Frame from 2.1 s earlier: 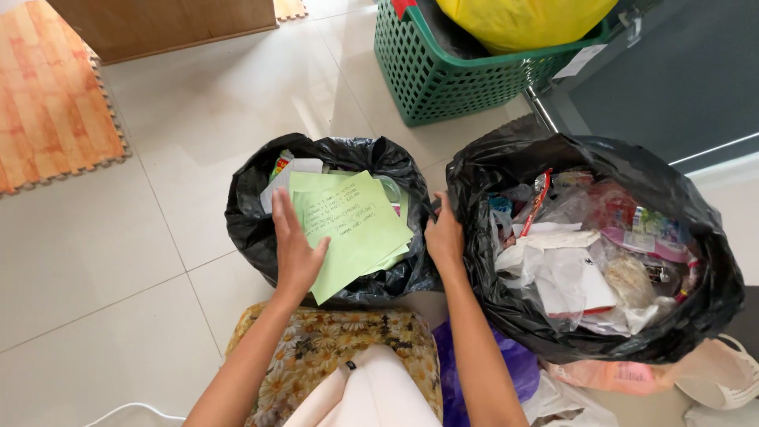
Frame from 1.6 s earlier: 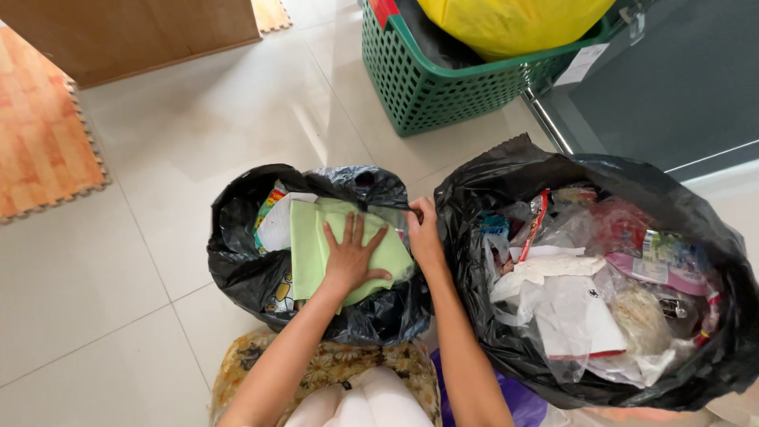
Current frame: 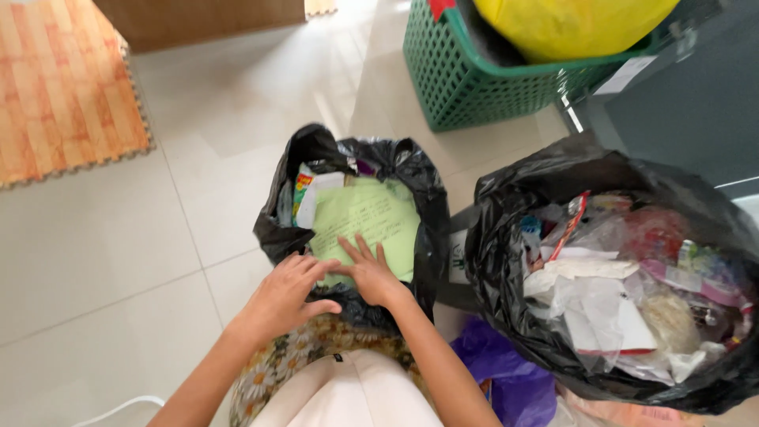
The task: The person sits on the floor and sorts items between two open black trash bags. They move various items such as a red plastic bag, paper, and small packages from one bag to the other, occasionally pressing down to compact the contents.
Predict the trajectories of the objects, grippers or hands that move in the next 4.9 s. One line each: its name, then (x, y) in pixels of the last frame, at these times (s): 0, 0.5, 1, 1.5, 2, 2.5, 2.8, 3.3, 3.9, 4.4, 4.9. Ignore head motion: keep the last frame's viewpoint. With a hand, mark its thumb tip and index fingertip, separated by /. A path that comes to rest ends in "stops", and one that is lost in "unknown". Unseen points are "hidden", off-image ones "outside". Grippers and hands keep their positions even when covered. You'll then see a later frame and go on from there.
green handwritten paper sheets: (365, 231) (374, 228) (370, 214) (365, 209) (373, 214) stops
smaller black trash bag: (353, 225) (357, 229) (361, 209) (352, 207) (388, 210) (388, 210) (388, 210) (388, 210) (388, 210) (366, 224) (357, 216)
red wrapper with clear plastic scrap: (569, 227) (569, 227) (569, 227) (569, 227) (569, 227) (569, 227) (582, 216) (546, 216) (695, 213) (436, 223) (390, 250)
left hand: (334, 299)/(332, 266) (327, 272)/(327, 227) (378, 259)/(389, 201) (375, 251)/(376, 199) (473, 284)/(490, 235) (559, 284)/(579, 244) (555, 256)/(571, 236) (530, 274)/(545, 231) (517, 279)/(532, 233) (358, 334)/(361, 304) (357, 318)/(363, 295)
right hand: (361, 278)/(327, 255) (402, 260)/(413, 215) (389, 223)/(402, 178) (395, 232)/(399, 203) (655, 321)/(668, 289) (655, 319)/(664, 282) (599, 285)/(607, 226) (554, 217)/(559, 194) (663, 209)/(662, 195) (422, 233)/(415, 227) (380, 246)/(380, 208)

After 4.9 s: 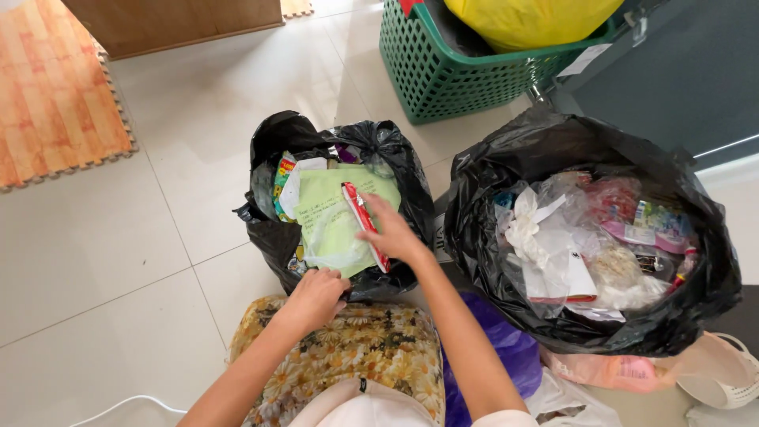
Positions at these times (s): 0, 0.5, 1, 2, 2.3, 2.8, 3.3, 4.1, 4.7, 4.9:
green handwritten paper sheets: (342, 213) (342, 213) (360, 214) (358, 207) (345, 205) (356, 219) (357, 206) stops
smaller black trash bag: (339, 210) (349, 205) (349, 206) (345, 213) (349, 211) (340, 215) (343, 209) (347, 214) (356, 205) (356, 205)
red wrapper with clear plastic scrap: (362, 228) (328, 259) stops
left hand: (341, 307)/(346, 285) (348, 292)/(347, 273) (397, 280)/(402, 236) (394, 272)/(396, 220) (293, 220)/(274, 180) (256, 230)/(249, 212) (254, 240)/(262, 232) (253, 245)/(259, 232) (336, 286)/(339, 249) (373, 284)/(378, 249)
right hand: (361, 236)/(359, 200) (395, 240)/(397, 224) (433, 237)/(428, 223) (423, 250)/(415, 236) (359, 219)/(355, 195) (304, 269)/(307, 219) (319, 232)/(318, 201) (342, 237)/(338, 220) (553, 278)/(556, 248) (571, 281)/(584, 237)

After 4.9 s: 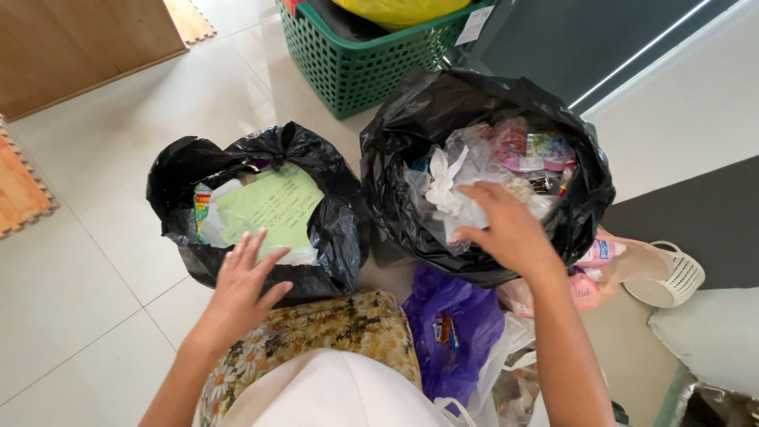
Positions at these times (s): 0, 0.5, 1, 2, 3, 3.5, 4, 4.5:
red-edged white paper with crumpled plastic: (457, 205) (472, 200) (467, 205) (440, 223) (457, 194) (501, 55) (272, 218) (262, 252)
left hand: (290, 286)/(288, 250) (413, 222)/(419, 179) (434, 201)/(439, 192) (305, 296)/(303, 274) (440, 192)/(443, 178) (225, 250)/(217, 228) (203, 237)/(189, 224) (181, 261)/(186, 229)
right hand: (458, 231)/(459, 188) (516, 173)/(502, 148) (533, 182)/(520, 161) (429, 227)/(422, 209) (471, 199)/(462, 162) (496, 99)/(525, 76) (268, 206)/(270, 176) (245, 282)/(214, 252)

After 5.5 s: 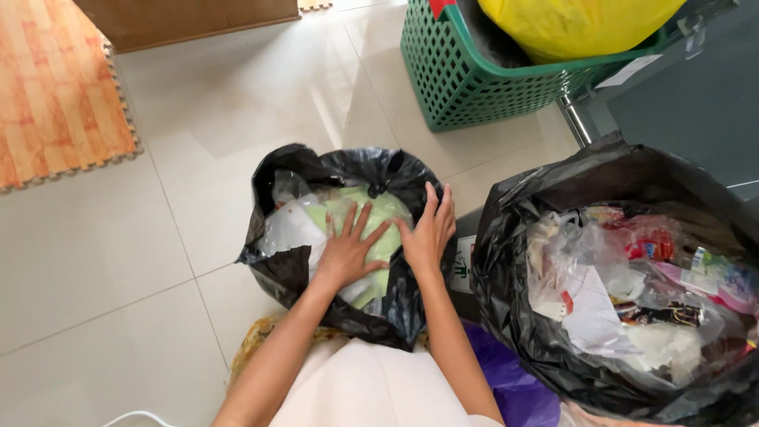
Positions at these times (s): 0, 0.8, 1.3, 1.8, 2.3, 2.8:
green handwritten paper sheets: (365, 235) (368, 246) (376, 223) (369, 224) (374, 228) (374, 228)
red-edged white paper with crumpled plastic: (302, 237) (308, 238) (313, 242) (309, 249) (314, 251) (308, 239)
left hand: (388, 267)/(392, 219) (387, 269)/(385, 227) (330, 257)/(339, 231) (302, 293)/(315, 241) (298, 320)/(301, 271) (271, 277)/(248, 229)
right hand: (401, 221)/(429, 184) (451, 220)/(458, 179) (344, 247)/(353, 210) (338, 268)/(343, 220) (420, 341)/(411, 330) (321, 281)/(302, 234)

